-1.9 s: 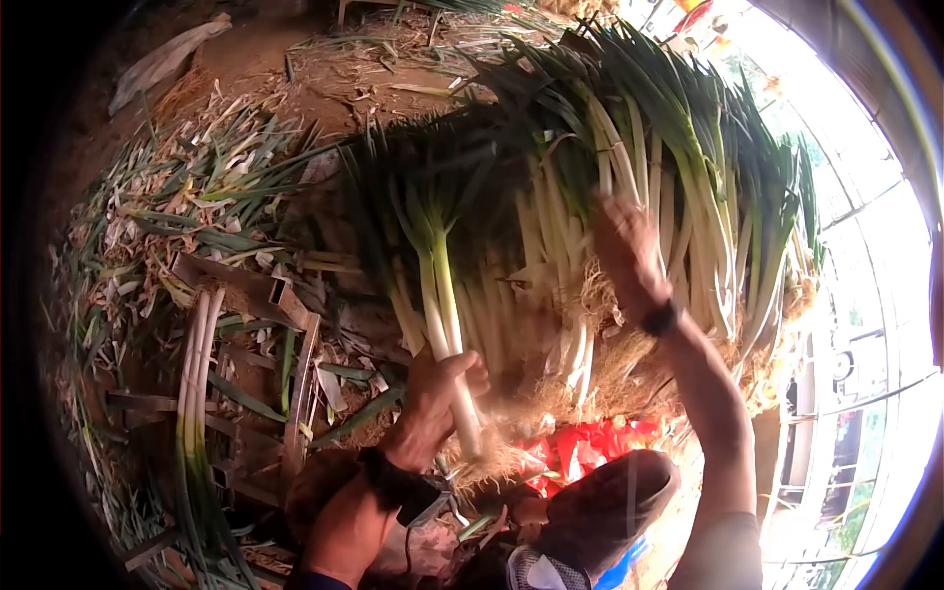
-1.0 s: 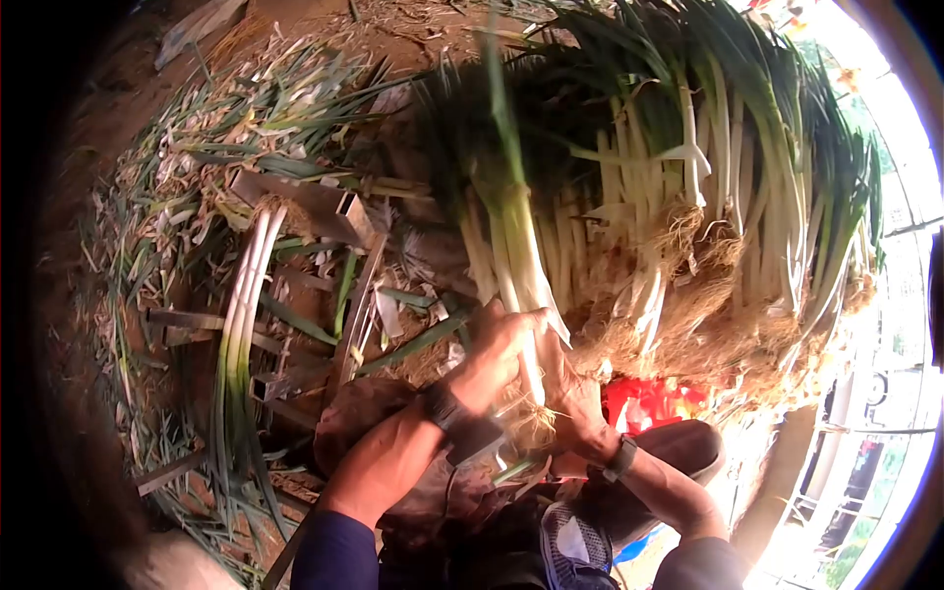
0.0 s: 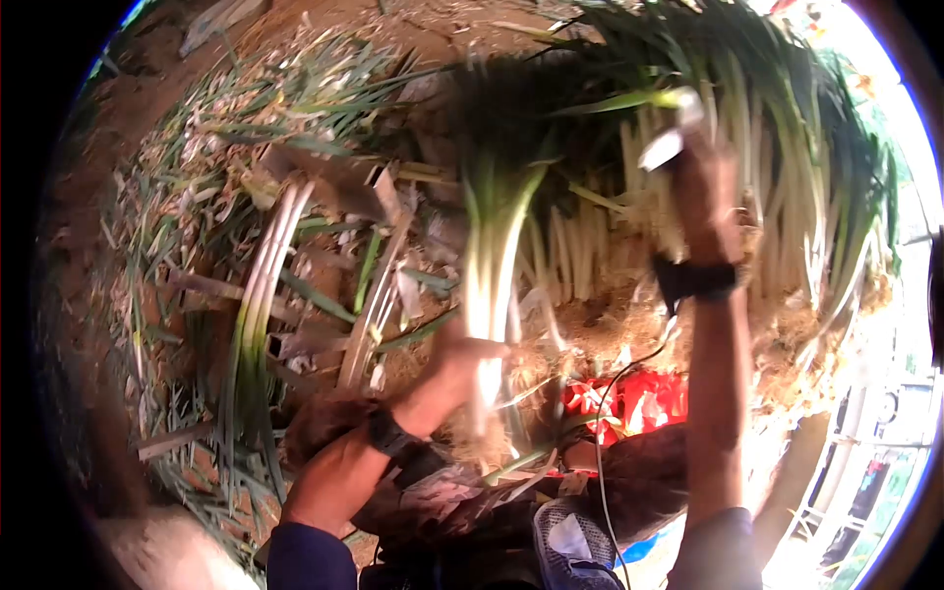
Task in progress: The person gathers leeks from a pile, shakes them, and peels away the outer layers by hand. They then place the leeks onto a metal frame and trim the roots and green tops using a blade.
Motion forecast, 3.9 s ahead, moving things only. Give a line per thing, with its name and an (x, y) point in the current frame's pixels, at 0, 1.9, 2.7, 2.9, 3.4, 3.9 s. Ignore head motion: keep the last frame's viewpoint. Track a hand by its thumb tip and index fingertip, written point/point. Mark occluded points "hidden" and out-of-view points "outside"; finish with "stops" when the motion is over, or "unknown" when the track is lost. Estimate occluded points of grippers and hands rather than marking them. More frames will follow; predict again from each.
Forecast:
bunch of leeks: (491, 273) (470, 413) (453, 440) (462, 450) (481, 435) (489, 530)
peeled leek leaf: hidden hidden (546, 483) (584, 464) (614, 527) (614, 527)
peeled leek leaf: hidden hidden hidden hidden (538, 584) outside
left hand: (506, 344)/(503, 315) (482, 476)/(484, 430) (465, 477)/(463, 449) (470, 490)/(476, 459) (469, 451)/(495, 438) (463, 571)/(479, 531)
right hand: (687, 115)/(667, 115) (563, 354)/(572, 300) (600, 568)/(616, 564) (634, 554)/(635, 549) outside (557, 499)/(543, 488)

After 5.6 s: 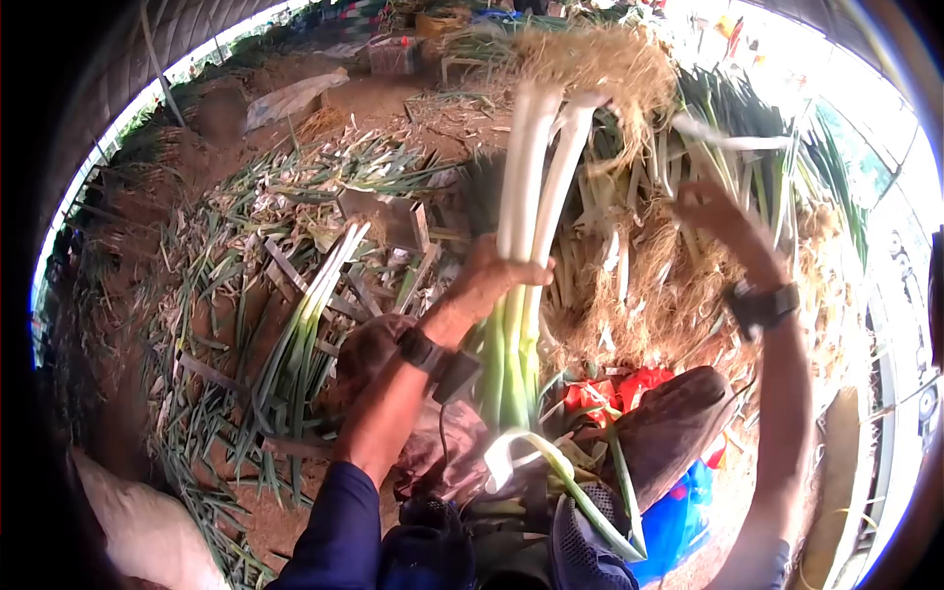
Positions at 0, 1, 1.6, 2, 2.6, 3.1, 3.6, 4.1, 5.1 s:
bunch of leeks: (524, 251) (595, 243) (549, 222) (190, 163) (250, 271) (350, 292) (349, 293) (345, 290) (341, 297)
left hand: (552, 269)/(547, 245) (602, 258)/(621, 218) (568, 218)/(543, 155) unknown
right hand: (663, 196)/(684, 134) (604, 163)/(572, 122) (544, 87)/(522, 104) (530, 79)/(509, 88) (508, 285)/(482, 286) (448, 336)/(447, 333) (408, 273)/(390, 271) (361, 267)/(359, 275) (364, 255)/(362, 259)

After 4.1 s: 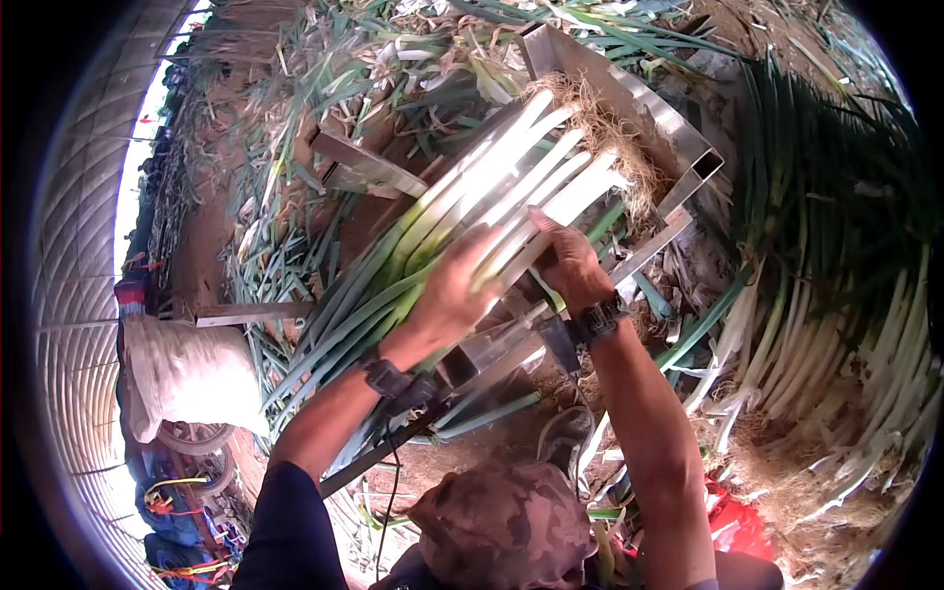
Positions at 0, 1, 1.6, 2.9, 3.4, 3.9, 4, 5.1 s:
bunch of leeks: (487, 248) (480, 239) (508, 250) (496, 258) stops
single leek: hidden hidden hidden hidden (850, 354) (771, 379) (768, 374) (688, 355)
thin leek: hidden hidden hidden hidden (875, 391) (834, 420) (836, 406) hidden
left hand: (501, 275)/(494, 224) (499, 277)/(488, 227) (483, 287)/(485, 227) outside (761, 589)/(768, 513) (697, 549)/(727, 538) (705, 541)/(729, 530) outside/(806, 560)
right hand: (536, 210)/(529, 214) (553, 171)/(547, 172) (665, 329)/(673, 283) unknown

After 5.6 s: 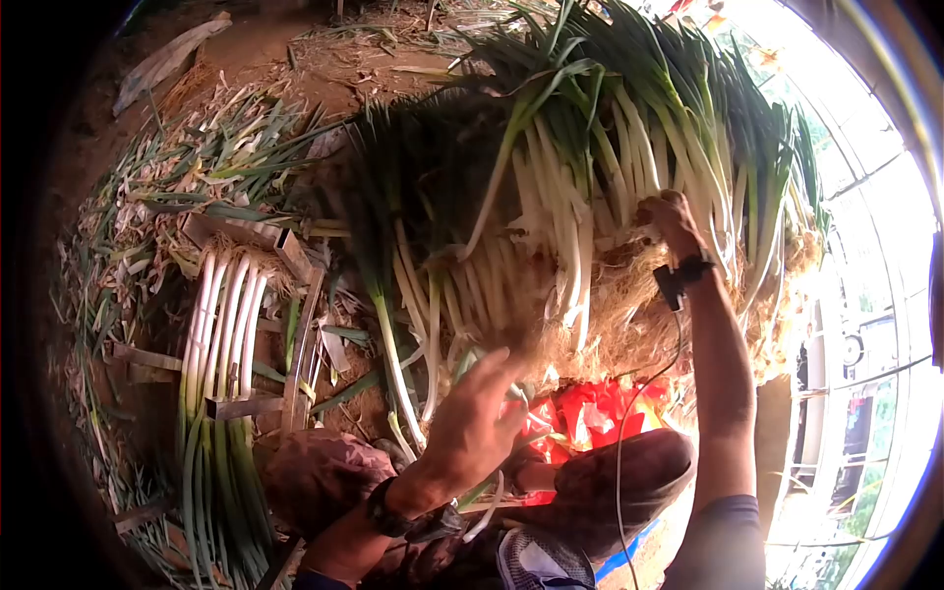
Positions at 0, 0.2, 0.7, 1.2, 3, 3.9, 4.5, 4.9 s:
bunch of leeks: (649, 165) (644, 171) (518, 284) (449, 364) (417, 433) (464, 394) (427, 379) (426, 359)
left hand: (529, 405)/(517, 361) (532, 407)/(523, 367) (519, 371)/(492, 342) (468, 407)/(473, 389) (409, 409)/(402, 406) (508, 434)/(508, 426) (461, 399)/(474, 383) (468, 406)/(473, 394)
right hand: (639, 200)/(639, 203) (644, 208)/(644, 210) (515, 407)/(520, 387) (501, 443)/(491, 441) (679, 516)/(671, 500) (636, 295)/(625, 293) (473, 433)/(456, 419) (641, 281)/(639, 269)

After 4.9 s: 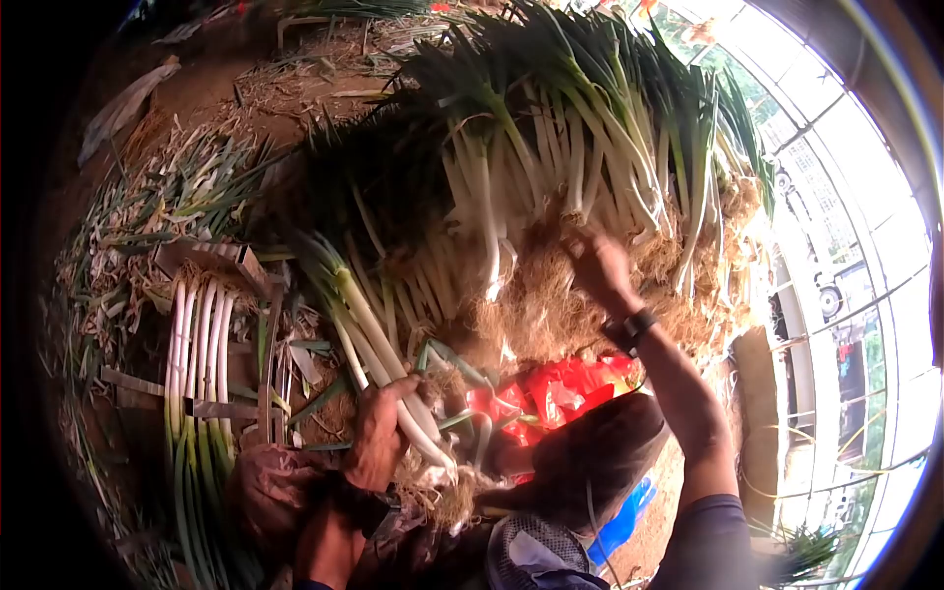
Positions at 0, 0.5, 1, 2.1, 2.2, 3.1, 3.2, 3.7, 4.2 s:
bunch of leeks: (372, 339) (407, 322) (403, 326) (425, 329) (438, 342) (362, 508) (360, 523) (367, 585) outside
left hand: (415, 379)/(419, 369) (450, 391)/(442, 374) (446, 390)/(442, 376) (456, 390)/(466, 377) (465, 401)/(468, 387) outside/(371, 574) outside/(369, 587) outside outside/(479, 548)
right hand: (568, 244)/(565, 235) (640, 175)/(647, 156) (525, 294)/(527, 269) (534, 356)/(512, 332) (472, 447)/(457, 416) (439, 249)/(442, 252) (508, 187)/(511, 192) (372, 550)/(314, 550) outside

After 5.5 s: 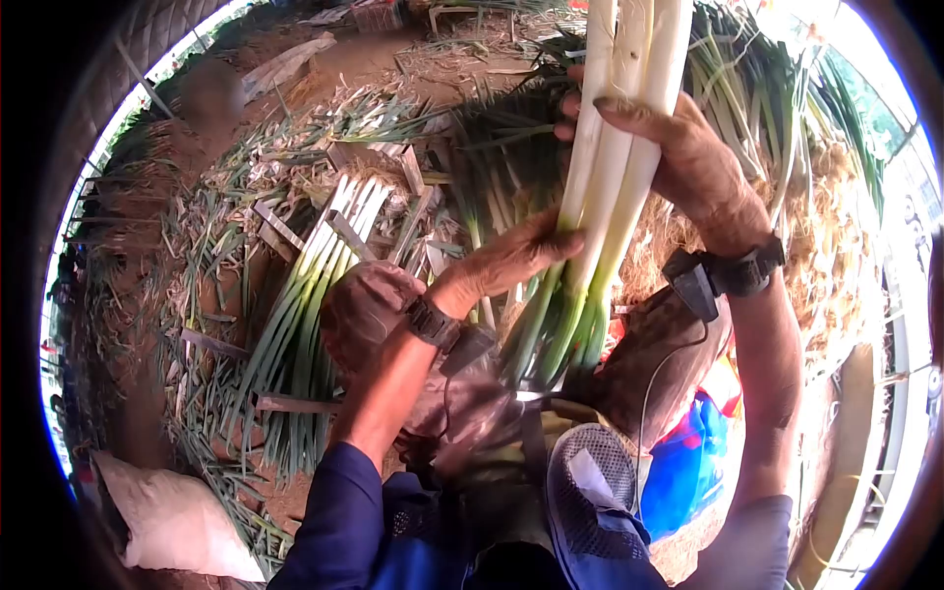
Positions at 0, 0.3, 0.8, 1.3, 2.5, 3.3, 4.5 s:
bunch of leeks: (608, 192) (591, 176) (311, 193) (215, 295) (338, 232) (370, 225) (383, 191)
left hand: (579, 228)/(595, 202) (655, 256)/(542, 109) unknown
right hand: (610, 99)/(580, 76) (631, 58)/(608, 26) unknown

